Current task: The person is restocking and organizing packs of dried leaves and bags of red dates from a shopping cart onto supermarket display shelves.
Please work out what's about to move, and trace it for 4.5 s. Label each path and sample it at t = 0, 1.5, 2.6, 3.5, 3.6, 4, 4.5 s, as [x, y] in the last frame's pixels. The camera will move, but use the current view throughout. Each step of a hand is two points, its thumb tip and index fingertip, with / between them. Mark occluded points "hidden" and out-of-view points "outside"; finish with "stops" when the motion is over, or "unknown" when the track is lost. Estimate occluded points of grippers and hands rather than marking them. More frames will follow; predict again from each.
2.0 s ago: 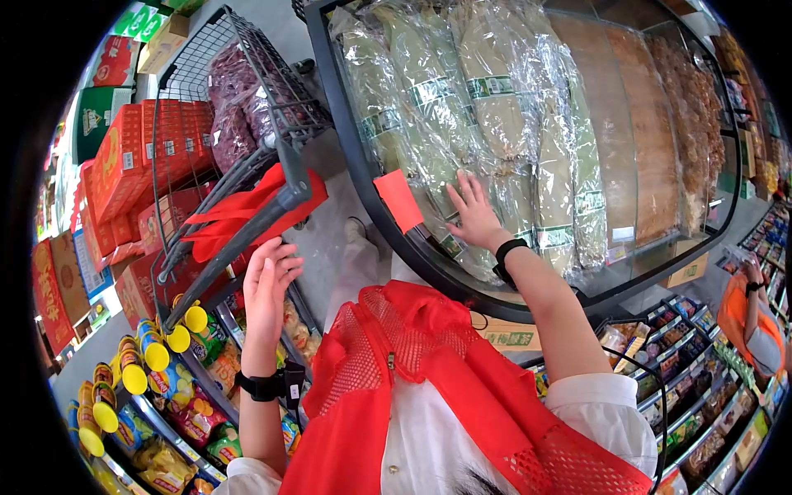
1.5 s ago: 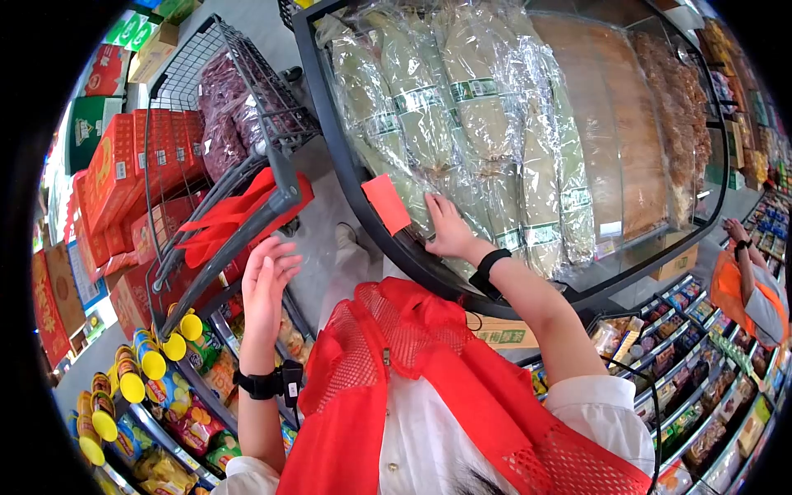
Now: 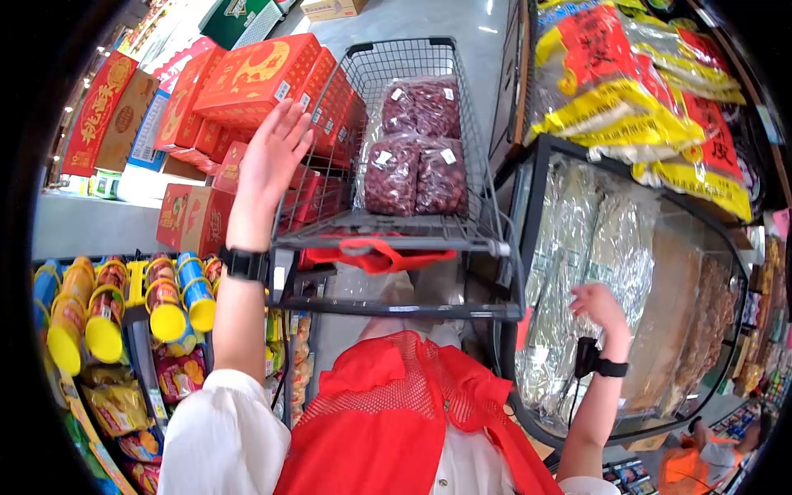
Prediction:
plastic-wrapped pack of dried leaves: [368, 151] [367, 110] [475, 353] [475, 417] [478, 414] [492, 376] [435, 332]
left hand: [282, 108]/[298, 99] [352, 139]/[352, 137] [518, 446]/[528, 413] [480, 448]/[500, 457] [491, 469]/[521, 450] [495, 406]/[497, 383] [374, 364]/[389, 304]
right hand: [586, 276]/[580, 284] [380, 172]/[385, 155] [496, 410]/[507, 385] [537, 445]/[521, 463] [544, 440]/[532, 457] [539, 461]/[595, 407] [503, 410]/[504, 394]

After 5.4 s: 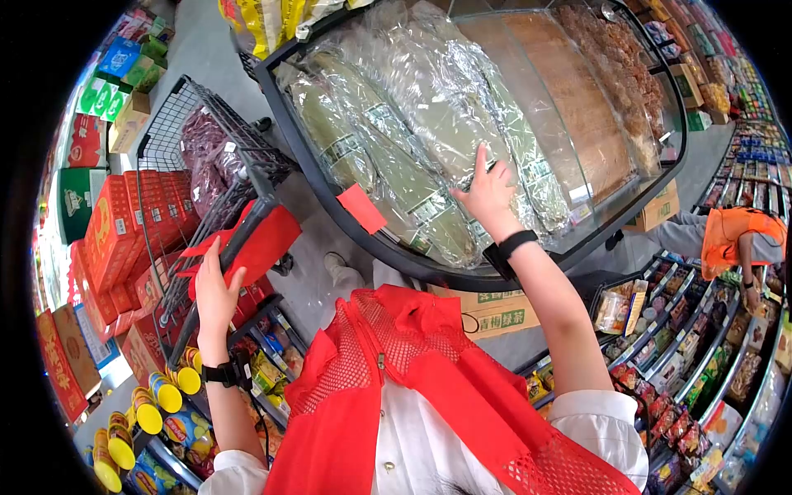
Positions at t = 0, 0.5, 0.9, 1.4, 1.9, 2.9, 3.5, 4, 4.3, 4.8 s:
plastic-wrapped pack of dried leaves: [505, 155] [505, 155] [505, 155] [505, 155] [491, 145] [491, 151] [494, 154] [514, 149] [495, 144] [495, 152]
left hand: [237, 266]/[216, 235] [236, 261]/[222, 242] [238, 261]/[224, 249] [240, 264]/[232, 271] [240, 266]/[237, 269] [239, 265]/[232, 272] [240, 264]/[231, 272] stops
right hand: [453, 191]/[486, 144] [452, 198]/[463, 159] [459, 192]/[472, 162] [432, 170]/[438, 141] [462, 144]/[475, 119] [489, 173]/[478, 149] [414, 154]/[419, 118] [515, 120]/[513, 119] [448, 149]/[453, 149] [440, 124]/[449, 120]

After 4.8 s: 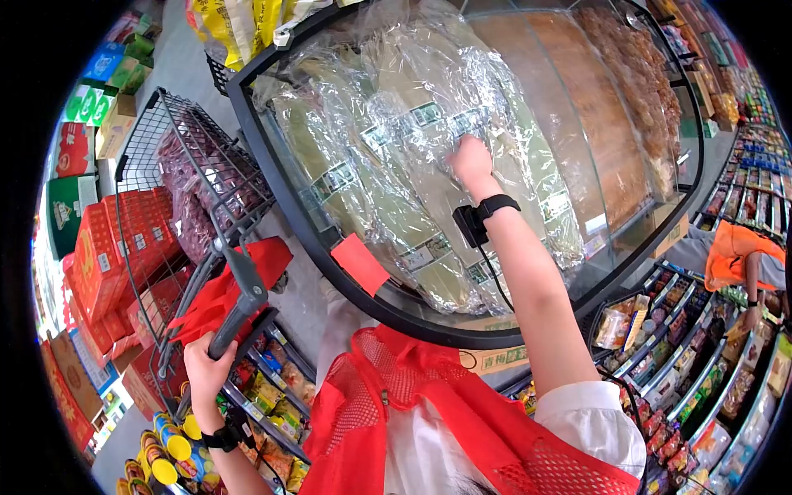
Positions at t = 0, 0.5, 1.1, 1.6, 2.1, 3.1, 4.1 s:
plastic-wrapped pack of dried leaves: [402, 225] [402, 225] [402, 225] [408, 236] [386, 237] stops
right hand: [452, 153]/[461, 147] [454, 195]/[456, 186] [430, 208]/[431, 182] [440, 235]/[441, 224] [423, 243]/[426, 229] [422, 223]/[428, 188] [490, 215]/[507, 187]

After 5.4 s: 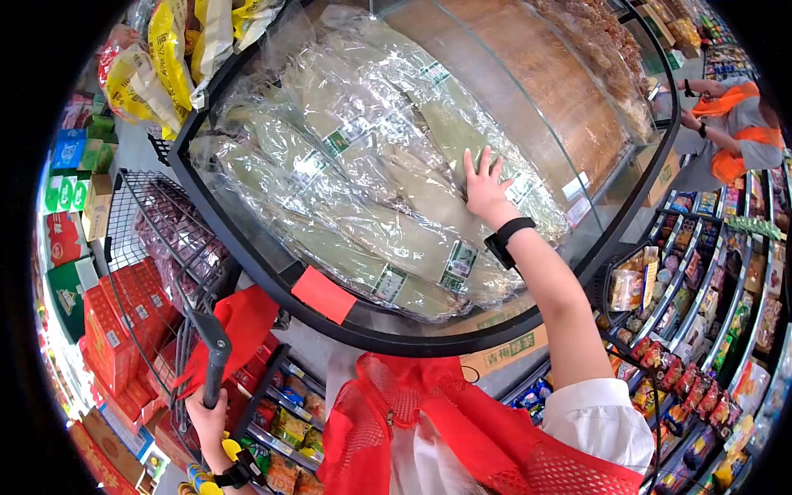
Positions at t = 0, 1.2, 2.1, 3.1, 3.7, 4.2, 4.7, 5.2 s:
black wire shopping cart: [171, 272] [160, 275] [160, 286] [168, 278] [167, 275] [166, 274] [166, 270] [170, 259]
left hand: [219, 387]/[216, 396] [220, 391]/[210, 400] [224, 393]/[215, 401] [233, 408]/[222, 411] [232, 409]/[223, 409] [231, 409]/[222, 408] [231, 409]/[223, 412] [234, 415]/[225, 416]
right hand: [474, 187]/[470, 150] [377, 180]/[378, 145] [330, 243]/[323, 222] [276, 139]/[275, 130] [288, 124]/[291, 122] [317, 90]/[322, 88] [334, 50]/[340, 32] [367, 58]/[381, 42]

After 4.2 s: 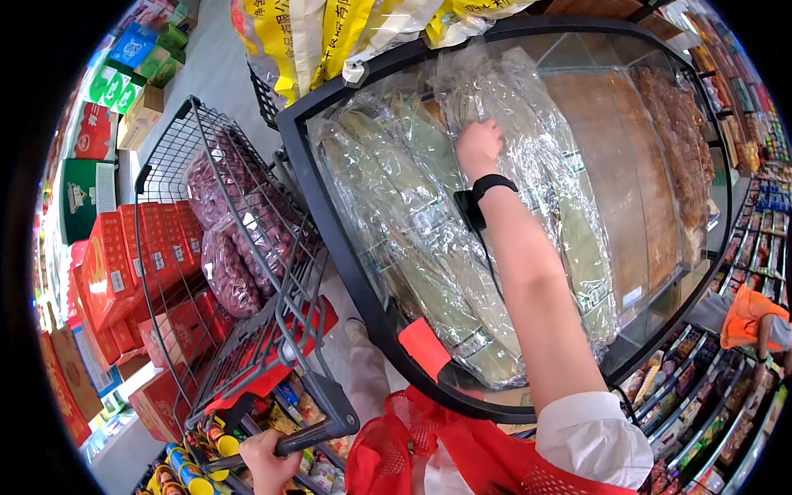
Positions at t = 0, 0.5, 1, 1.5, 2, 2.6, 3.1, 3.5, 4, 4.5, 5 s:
black wire shopping cart: [233, 262] [247, 247] [319, 197] [272, 300] [238, 342] [298, 396] [346, 431] [361, 461] [375, 479] [633, 417] [633, 417]
clear bag of red dates: [230, 272] [230, 272] [230, 272] [230, 272] [230, 272] [230, 272] [230, 272] [230, 272] [230, 272] [230, 272] [374, 395]
cardboard box with green print: [524, 422] [524, 422] [524, 422] [524, 422] [524, 422] [524, 422] [524, 422] [531, 417] [529, 406] [538, 410] [538, 410]
left hand: [294, 445]/[281, 440] [291, 443]/[280, 444] [294, 449]/[281, 449] [293, 443]/[277, 443] [317, 457]/[302, 448] outside outside outside outside outside [350, 449]/[345, 432]
right hand: [470, 128]/[473, 126] [508, 99]/[516, 81] [522, 117]/[535, 105] [547, 307]/[550, 273] [535, 418]/[558, 395] [537, 418]/[563, 390] [542, 431]/[560, 417] [548, 443]/[562, 427] [530, 432]/[542, 411] [380, 443]/[381, 423] [369, 427]/[388, 409]

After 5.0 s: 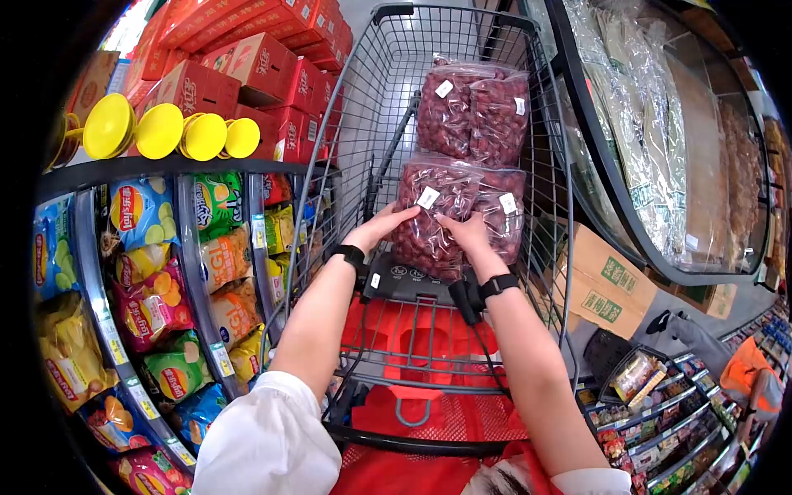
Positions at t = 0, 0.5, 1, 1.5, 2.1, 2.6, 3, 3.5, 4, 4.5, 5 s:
clear bag of red dates: [431, 219] [429, 144] [292, 374] [528, 301] [725, 311] [746, 286] stops
red and yellow 9.90 price tag: hidden hidden hidden hidden [680, 259] [680, 259] [680, 260] [762, 230] [774, 249] [760, 254] [735, 256]
left hand: [423, 204]/[411, 203] [381, 182]/[435, 161] outside [638, 470]/[653, 431] [755, 321]/[760, 290] [716, 241]/[713, 238] [681, 249]/[677, 249] [764, 236]/[762, 234] [776, 254]/[774, 250] [762, 260]/[760, 256] [737, 264]/[733, 261]
right hand: [440, 215]/[466, 212] [554, 303]/[599, 209] [663, 469]/[681, 445] [668, 456]/[688, 425] [751, 307]/[748, 293] [761, 270]/[758, 257] [764, 259]/[763, 253] [769, 265]/[769, 259] [779, 273]/[778, 267] [772, 272]/[769, 267] [760, 270]/[758, 269]

